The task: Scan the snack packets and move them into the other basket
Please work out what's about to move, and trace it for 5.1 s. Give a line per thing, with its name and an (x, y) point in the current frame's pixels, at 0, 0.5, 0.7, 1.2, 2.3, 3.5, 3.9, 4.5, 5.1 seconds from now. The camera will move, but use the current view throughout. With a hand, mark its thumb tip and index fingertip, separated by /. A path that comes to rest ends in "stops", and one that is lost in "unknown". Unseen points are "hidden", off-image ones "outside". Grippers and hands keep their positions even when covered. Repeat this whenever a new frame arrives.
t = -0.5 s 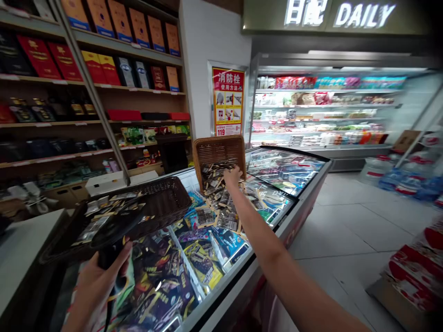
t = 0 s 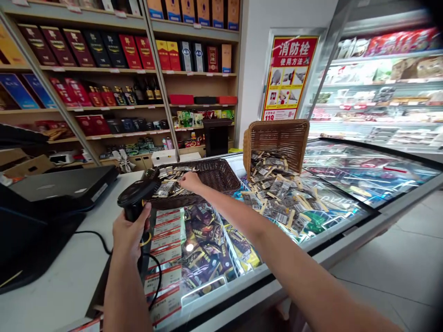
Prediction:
black handheld barcode scanner: (165, 196) (146, 197) (163, 196) (208, 204) (196, 199) (148, 198) (176, 201) (215, 205) (214, 205)
clear snack packet with gold edge: hidden (171, 180) (192, 174) (241, 181) (279, 152) hidden hidden hidden hidden
clear snack packet with gold edge: hidden hidden hidden hidden hidden hidden (238, 181) (246, 187) (290, 166)
right hand: (180, 184)/(180, 184) (171, 182)/(178, 177) (197, 171)/(202, 167) (247, 178)/(249, 176) (282, 155)/(287, 152) unknown

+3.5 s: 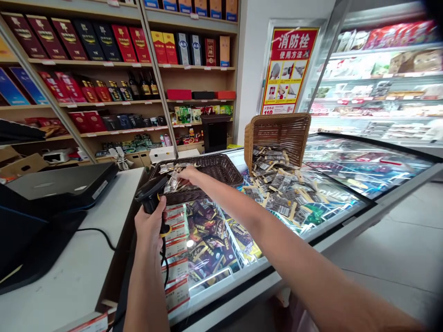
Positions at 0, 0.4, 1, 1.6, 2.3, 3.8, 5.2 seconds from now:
black handheld barcode scanner: (152, 193) (180, 195) (220, 199) (218, 199) (205, 195) (206, 193) (208, 192)
clear snack packet with gold edge: hidden (240, 175) (249, 181) (291, 160) hidden hidden hidden

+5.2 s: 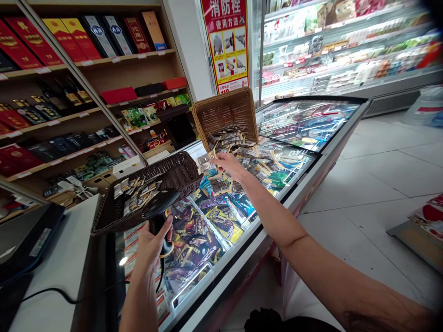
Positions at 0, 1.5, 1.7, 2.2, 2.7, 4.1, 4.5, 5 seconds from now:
black handheld barcode scanner: (159, 207) (158, 209) (147, 212) (104, 227) (119, 220) (179, 208) (169, 209) (124, 218)
clear snack packet with gold edge: (206, 162) (258, 151) hidden hidden hidden hidden hidden hidden
clear snack packet with gold edge: hidden hidden hidden (117, 192) (149, 171) (216, 171) (219, 181) hidden
left hand: (178, 220)/(168, 221) (176, 221)/(165, 231) (163, 218)/(157, 228) (126, 224)/(125, 234) (139, 218)/(137, 227) (190, 223)/(179, 232) (184, 221)/(172, 233) (142, 218)/(141, 228)
right hand: (207, 162)/(213, 163) (257, 143)/(265, 142) (230, 141)/(232, 142) (123, 196)/(120, 188) (148, 166)/(158, 164) (220, 155)/(219, 152) (227, 166)/(224, 161) (161, 179)/(157, 179)

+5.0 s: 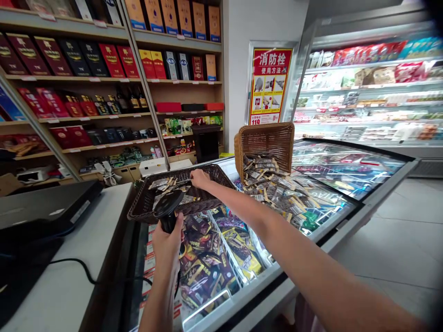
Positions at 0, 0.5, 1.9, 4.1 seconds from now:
black handheld barcode scanner: (168, 207) (174, 207) (217, 212) (211, 209)
clear snack packet with gold edge: (185, 184) (190, 179) (243, 183) hidden
left hand: (185, 212)/(177, 221) (189, 212)/(181, 220) (227, 228)/(214, 233) (225, 223)/(211, 228)
right hand: (194, 182)/(191, 181) (195, 175)/(194, 173) (253, 175)/(251, 176) unknown

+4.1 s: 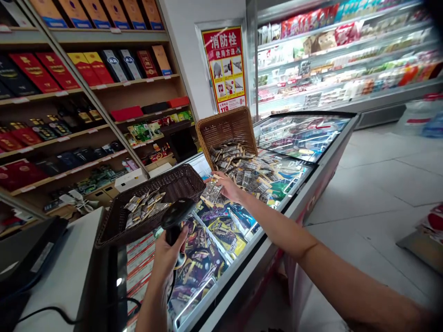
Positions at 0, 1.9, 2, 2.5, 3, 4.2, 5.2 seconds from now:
black handheld barcode scanner: (176, 217) (143, 224) (126, 234) (123, 235) hidden (189, 218) (145, 227)
clear snack packet with gold edge: hidden hidden hidden (132, 202) (202, 186) (217, 182) hidden
left hand: (189, 227)/(181, 234) (158, 229)/(157, 234) (142, 234)/(142, 239) (140, 234)/(140, 240) unknown

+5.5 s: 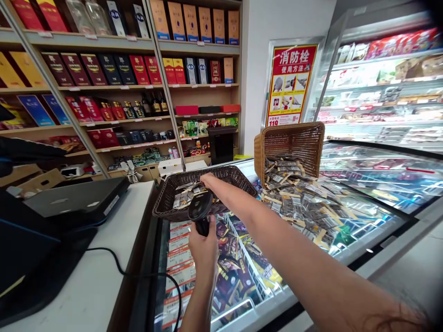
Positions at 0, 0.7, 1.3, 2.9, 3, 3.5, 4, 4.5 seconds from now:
black handheld barcode scanner: (200, 208) (200, 207) (252, 220) hidden hidden hidden (200, 205) (240, 211)
clear snack packet with gold edge: hidden (200, 182) (276, 188) hidden hidden hidden hidden hidden
clear snack packet with gold edge: hidden hidden hidden hidden hidden (181, 189) (235, 182) (270, 191)
left hand: (213, 217)/(207, 221) (214, 214)/(208, 221) (262, 240)/(246, 240) unknown

